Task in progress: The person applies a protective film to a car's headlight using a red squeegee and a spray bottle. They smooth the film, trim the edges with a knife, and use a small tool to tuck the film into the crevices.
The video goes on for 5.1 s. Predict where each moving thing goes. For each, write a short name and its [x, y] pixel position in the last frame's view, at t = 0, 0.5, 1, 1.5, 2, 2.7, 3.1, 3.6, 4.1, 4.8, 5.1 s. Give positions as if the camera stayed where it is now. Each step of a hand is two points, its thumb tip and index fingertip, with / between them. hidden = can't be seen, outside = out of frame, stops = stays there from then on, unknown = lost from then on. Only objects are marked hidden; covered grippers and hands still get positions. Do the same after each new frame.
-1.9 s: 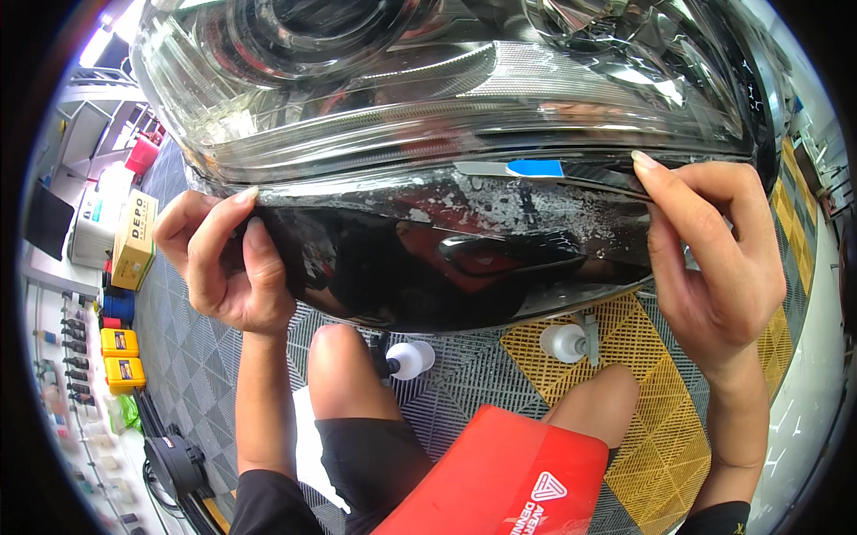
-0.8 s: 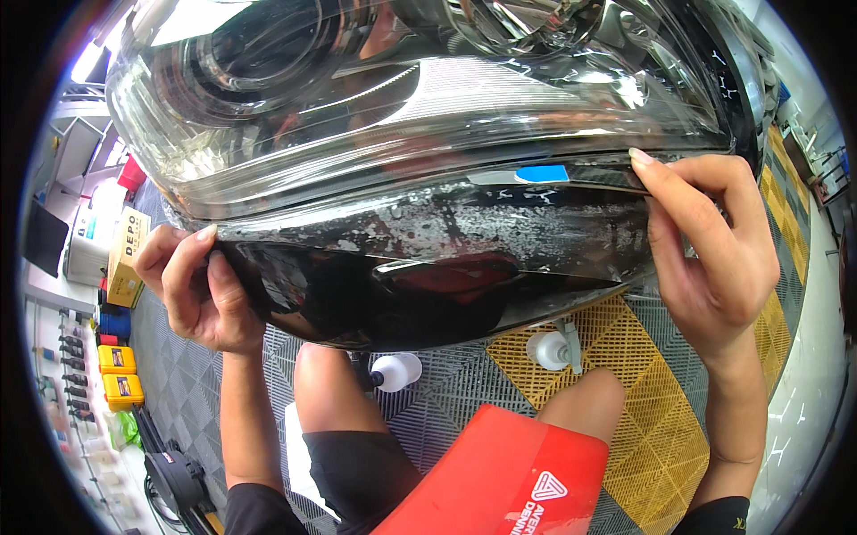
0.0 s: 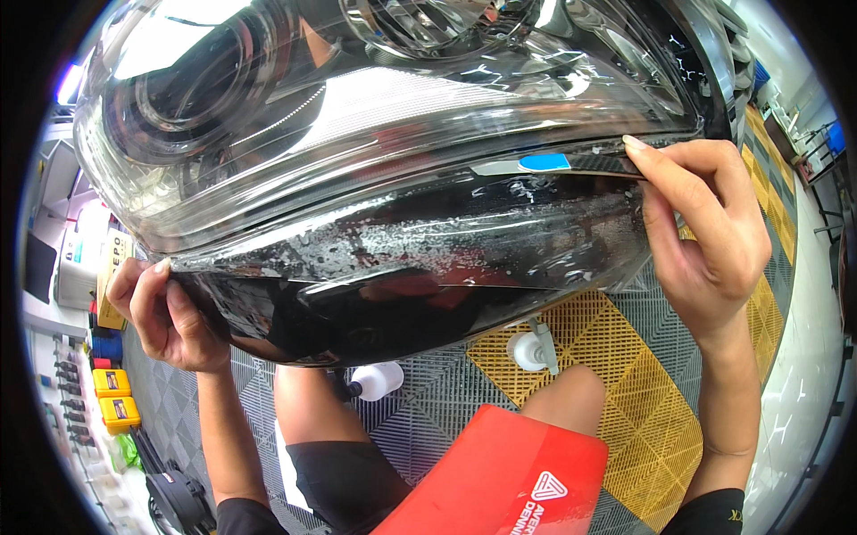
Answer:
slim black craft knife with blue tab: [593, 163] [602, 163] [618, 163] [653, 156] [672, 151] [694, 146] [711, 146] [724, 149] [728, 148] [720, 243] [707, 225]
left hand: [172, 284]/[160, 262] [167, 287]/[157, 263] [168, 288]/[158, 265] [162, 287]/[154, 267] [157, 288]/[148, 265] [154, 289]/[145, 263] [153, 288]/[144, 262] [154, 287]/[147, 264] [159, 281]/[150, 258] [179, 280]/[168, 261] [199, 268]/[187, 251]
right hand: [661, 178]/[639, 142] [667, 178]/[648, 141] [678, 180]/[663, 147] [694, 175]/[686, 142] [708, 169]/[705, 140] [722, 164]/[720, 139] [736, 168]/[734, 143] [748, 172]/[745, 147] [749, 166]/[746, 144] [723, 275]/[713, 264] [686, 251]/[709, 214]

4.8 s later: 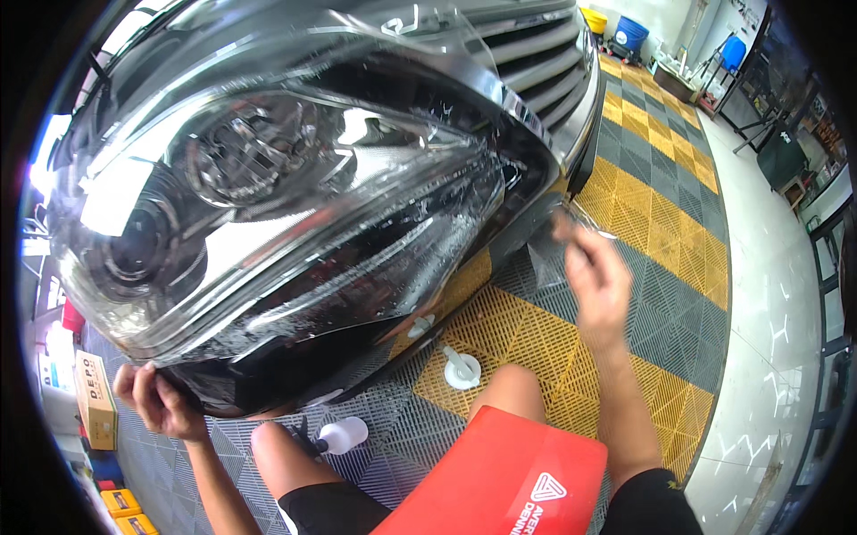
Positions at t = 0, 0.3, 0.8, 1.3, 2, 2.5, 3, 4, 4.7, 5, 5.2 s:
slim black craft knife with blue tab: [560, 225] [535, 217] [509, 243] [498, 281] [445, 316] [461, 271] [497, 263] [458, 361] [354, 428] [324, 445] [327, 460]
strip of clear protective film: [345, 292] [345, 292] [345, 292] [345, 292] [345, 292] [345, 292] [345, 292] [300, 318] [176, 451] [147, 424] [133, 418]
left hand: [157, 379]/[146, 366] [169, 367]/[158, 355] [169, 366]/[159, 353] [171, 363]/[159, 351] [170, 361]/[158, 348] [171, 361]/[159, 349] [169, 361]/[157, 349] [174, 363]/[161, 351] [182, 399]/[178, 384] [158, 378]/[159, 369] [142, 362]/[144, 358]
right hand: [571, 251]/[561, 245] [525, 246]/[530, 207] [499, 211]/[485, 198] [471, 250]/[459, 231] [435, 278]/[396, 250] [447, 229]/[441, 215] [455, 225]/[470, 220] [448, 331]/[448, 333] [319, 497]/[322, 469] [336, 472]/[329, 444] [334, 476]/[326, 453]

